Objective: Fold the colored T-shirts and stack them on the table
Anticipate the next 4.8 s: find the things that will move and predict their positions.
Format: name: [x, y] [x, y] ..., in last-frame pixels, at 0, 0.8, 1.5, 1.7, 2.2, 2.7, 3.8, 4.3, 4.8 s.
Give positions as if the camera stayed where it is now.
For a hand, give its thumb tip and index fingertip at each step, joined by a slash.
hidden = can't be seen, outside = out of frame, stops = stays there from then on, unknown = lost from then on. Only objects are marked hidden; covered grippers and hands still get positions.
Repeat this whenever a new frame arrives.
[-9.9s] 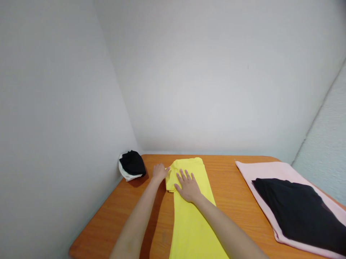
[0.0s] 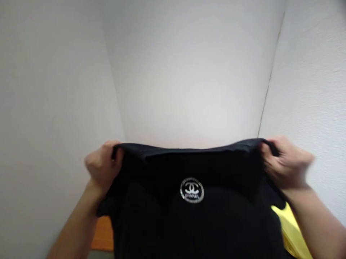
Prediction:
black T-shirt with white logo: [194, 209] [184, 209] [187, 204] [183, 202] [186, 210] [171, 205] [179, 222] [175, 208] [175, 201]
left hand: [120, 148]/[117, 144] [165, 177]/[162, 172] [179, 179]/[181, 171] [231, 232]/[225, 213] [240, 257]/[235, 250] [172, 211]/[168, 222] [149, 204]/[144, 210] [160, 178]/[156, 179] [160, 174]/[157, 174]

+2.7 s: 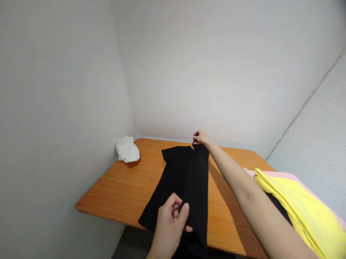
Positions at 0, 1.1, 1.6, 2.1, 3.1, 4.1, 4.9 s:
black T-shirt with white logo: [184, 191] [186, 202] [183, 188] [184, 182] [190, 187] [190, 218] [194, 196]
left hand: [189, 204]/[182, 211] [159, 185]/[154, 190] [169, 159]/[165, 159] [169, 155]/[166, 154] [190, 163]/[188, 156] [160, 237]/[177, 234] [176, 165]/[170, 173]
right hand: [192, 137]/[193, 137] [176, 166]/[182, 157] [174, 165]/[181, 156] [173, 164]/[179, 158] [150, 219]/[141, 211] [221, 246]/[202, 233] [207, 179]/[212, 182]

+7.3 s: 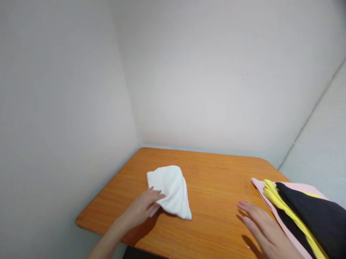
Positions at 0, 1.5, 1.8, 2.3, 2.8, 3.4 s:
white T-shirt: [170, 190] [157, 229] [177, 230] [206, 198] [195, 185] [187, 189]
left hand: [156, 200]/[164, 196] [185, 248]/[179, 257] [149, 236]/[146, 235] [78, 157]/[79, 146] [73, 116]/[68, 105] [169, 165]/[166, 160]

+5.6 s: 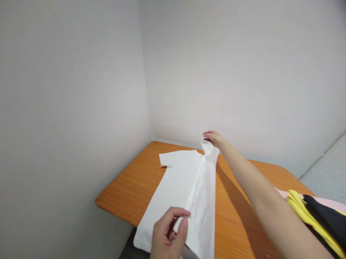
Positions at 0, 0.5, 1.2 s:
white T-shirt: [184, 198] [179, 202] [194, 201]
right hand: [203, 136]/[202, 136] [180, 159]/[182, 155] [181, 170]/[187, 163]

